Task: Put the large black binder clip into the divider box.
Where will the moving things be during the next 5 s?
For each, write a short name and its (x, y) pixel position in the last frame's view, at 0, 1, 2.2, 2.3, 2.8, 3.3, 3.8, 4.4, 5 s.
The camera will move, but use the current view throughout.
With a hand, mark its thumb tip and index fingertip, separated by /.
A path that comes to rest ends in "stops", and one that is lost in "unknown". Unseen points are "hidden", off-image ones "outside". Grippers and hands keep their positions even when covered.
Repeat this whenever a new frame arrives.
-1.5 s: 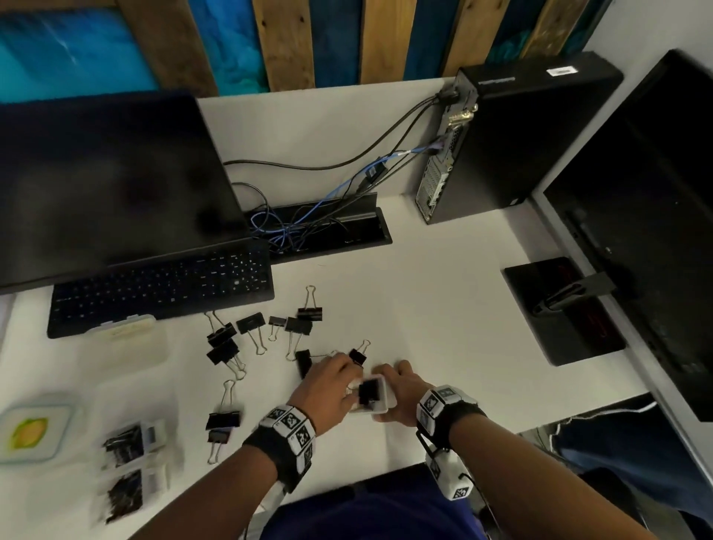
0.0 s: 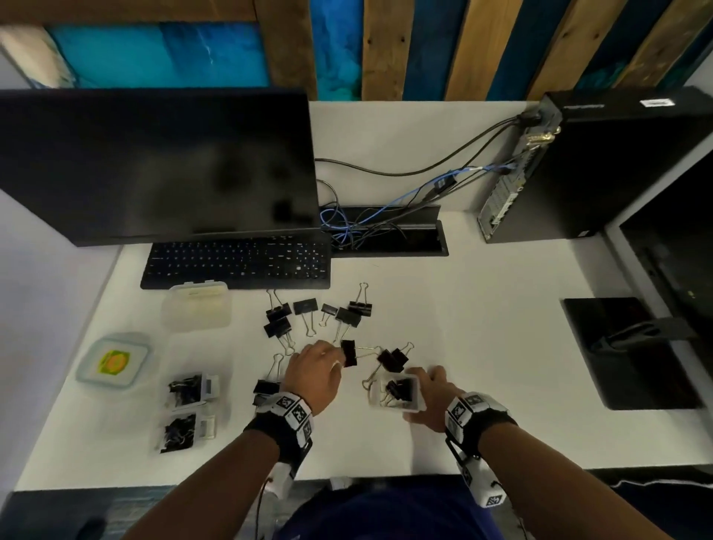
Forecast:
small clear plastic divider box: (396, 391) (396, 391) (396, 391) (396, 391) (396, 391) (396, 391) (418, 392) stops
large black binder clip: (329, 311) hidden hidden (335, 375) (406, 391) hidden hidden hidden hidden
large black binder clip: (399, 356) (399, 356) (399, 356) (399, 356) (399, 356) (399, 356) (402, 354) (396, 357) (412, 392)
left hand: (338, 364)/(345, 358) (332, 350)/(330, 327) (333, 378)/(340, 358) (332, 377)/(335, 358) (402, 399)/(414, 372) (402, 394)/(403, 383) (407, 354)/(393, 338) (404, 358)/(411, 351) (406, 383)/(409, 374)
right hand: (405, 413)/(408, 372) (407, 417)/(411, 374) (407, 416)/(411, 374) (407, 416)/(411, 373) (406, 416)/(411, 374) (409, 415)/(412, 372) (426, 416)/(429, 378) (417, 418)/(422, 377) (414, 420)/(419, 379)

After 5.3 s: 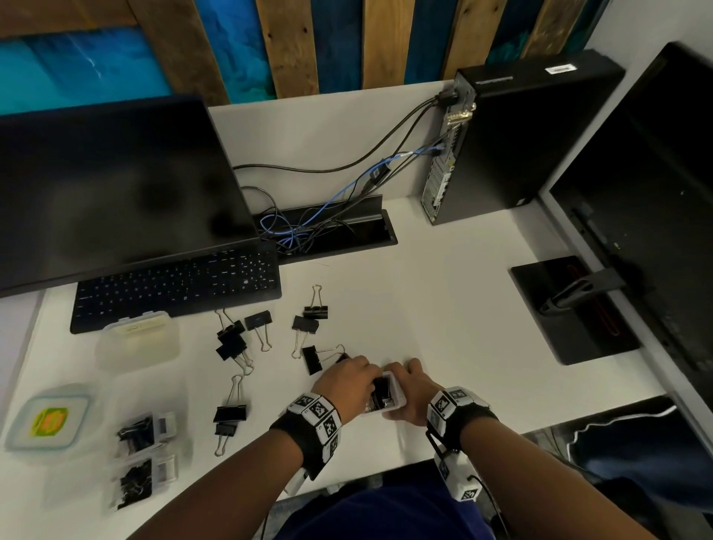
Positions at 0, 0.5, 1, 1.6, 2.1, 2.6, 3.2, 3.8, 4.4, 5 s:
small clear plastic divider box: (381, 393) (381, 394) (379, 396) (355, 395) (332, 401) (306, 413) (303, 414) (303, 414) (307, 413) (312, 408)
large black binder clip: (225, 430) (225, 430) (225, 430) (225, 430) (225, 430) (259, 421) (302, 411) (305, 412) (312, 410) hidden
left hand: (371, 380)/(376, 371) (371, 393)/(377, 378) (378, 390)/(372, 369) (272, 386)/(278, 372) (278, 416)/(290, 391) (234, 430)/(218, 414) (301, 418)/(302, 393) (297, 419)/(297, 405) (308, 410)/(309, 398) (314, 407)/(313, 396)
right hand: (384, 415)/(384, 374) (383, 417)/(383, 374) (387, 424)/(386, 373) (375, 417)/(373, 378) (352, 427)/(352, 390) (324, 438)/(322, 390) (313, 440)/(313, 390) (316, 433)/(317, 383) (320, 430)/(319, 388) (322, 424)/(323, 388)

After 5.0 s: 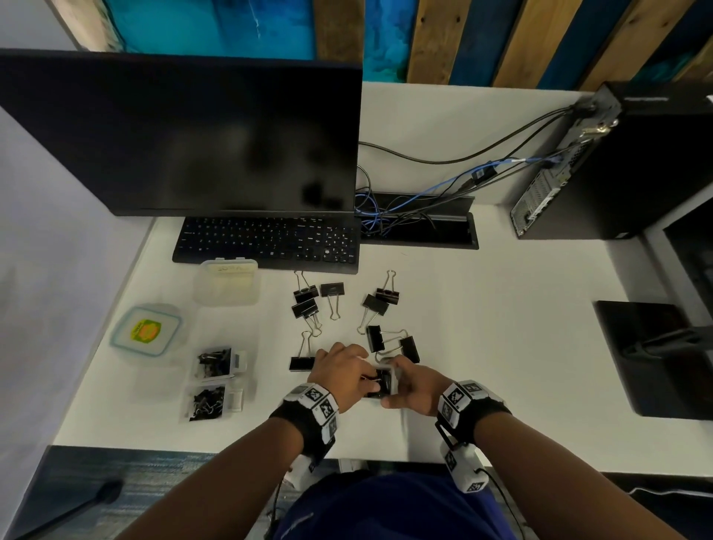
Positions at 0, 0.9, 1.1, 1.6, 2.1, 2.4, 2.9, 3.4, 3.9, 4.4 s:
left hand: (377, 382)/(375, 372) (370, 392)/(360, 388) (374, 393)/(363, 385) (360, 379)/(365, 373) (355, 373)/(365, 366) (353, 383)/(355, 385) (367, 376)/(362, 376) (364, 374)/(361, 375) (370, 366)/(370, 368) (330, 315)/(336, 313)

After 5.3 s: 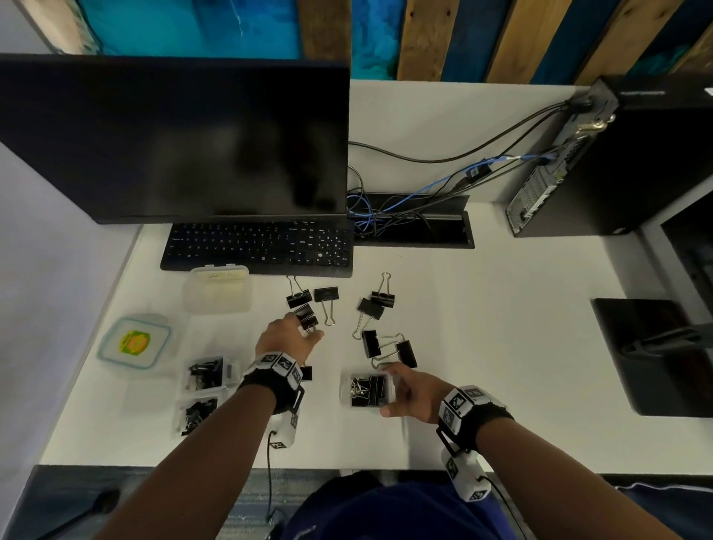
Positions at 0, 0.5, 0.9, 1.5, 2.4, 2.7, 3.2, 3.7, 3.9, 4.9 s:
large black binder clip: (309, 323) (313, 322) (325, 333) (371, 385) hidden hidden hidden hidden hidden hidden
left hand: (320, 329)/(298, 324) (307, 330)/(300, 326) (304, 337)/(318, 340) (373, 386)/(376, 370) (378, 390)/(372, 365) (374, 389)/(384, 367) (380, 385)/(379, 364) (368, 391)/(372, 370) (368, 387)/(371, 368) (370, 392)/(367, 373)

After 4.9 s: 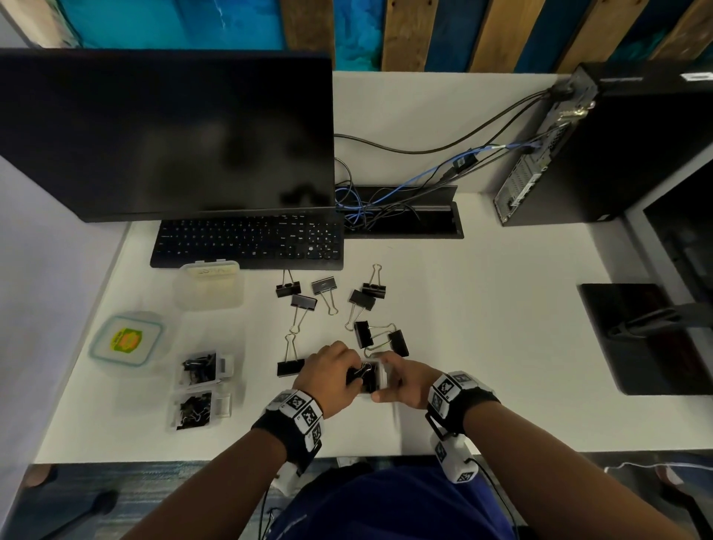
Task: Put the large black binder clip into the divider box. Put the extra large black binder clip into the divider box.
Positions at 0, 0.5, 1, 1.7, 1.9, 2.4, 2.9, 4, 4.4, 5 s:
small clear plastic divider box: (368, 376) (352, 378) (266, 336) (202, 328) stops
large translucent plastic container: (208, 284) (208, 284) (208, 284) (208, 284) (208, 284) (212, 282) (238, 306) (390, 403) (387, 396) (388, 392)
extra large black binder clip: (291, 366) (291, 366) (291, 366) (291, 366) (291, 366) (291, 366) (291, 366) (291, 366) (299, 373) (312, 376)
left hand: (363, 381)/(360, 363) (345, 397)/(347, 352) (258, 355)/(255, 307) (174, 327)/(184, 308) (175, 328)/(183, 312) (184, 291)/(173, 283) (210, 280)/(229, 263) (364, 434)/(367, 381) (284, 395)/(308, 364) (321, 390)/(310, 364)
right hand: (371, 394)/(373, 360) (367, 402)/(362, 359) (281, 357)/(275, 314) (210, 340)/(212, 303) (215, 343)/(213, 305) (228, 308)/(236, 275) (257, 328)/(255, 256) (409, 439)/(414, 370) (411, 434)/(412, 367) (407, 432)/(412, 364)

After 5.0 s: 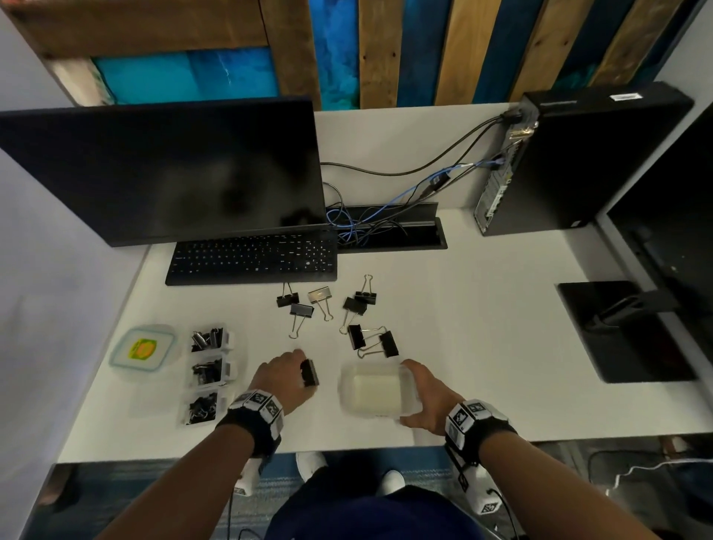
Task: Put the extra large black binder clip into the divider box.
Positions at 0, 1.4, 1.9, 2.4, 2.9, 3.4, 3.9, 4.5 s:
large translucent plastic container: (379, 389) (379, 389) (379, 389) (379, 389) (387, 385) (402, 391) (403, 386) (405, 385)
extra large black binder clip: (309, 373) (400, 385) stops
extra large black binder clip: (355, 336) (356, 353) (347, 358) (363, 350) (407, 381) stops
extra large black binder clip: (389, 344) (389, 344) (389, 344) (389, 344) (389, 344) (390, 349) (398, 354) (400, 390)
left hand: (316, 384)/(307, 362) (336, 354)/(353, 333) (338, 372)/(346, 338) (368, 364)/(363, 340) (378, 351)/(380, 349) (397, 355)/(391, 340) (397, 369)/(405, 337) (395, 381)/(394, 369)
right hand: (397, 421)/(401, 360) (403, 417)/(405, 358) (403, 417)/(402, 358) (401, 414)/(400, 354) (407, 412)/(406, 356) (424, 418)/(422, 360) (420, 413)/(420, 355) (418, 414)/(420, 355)

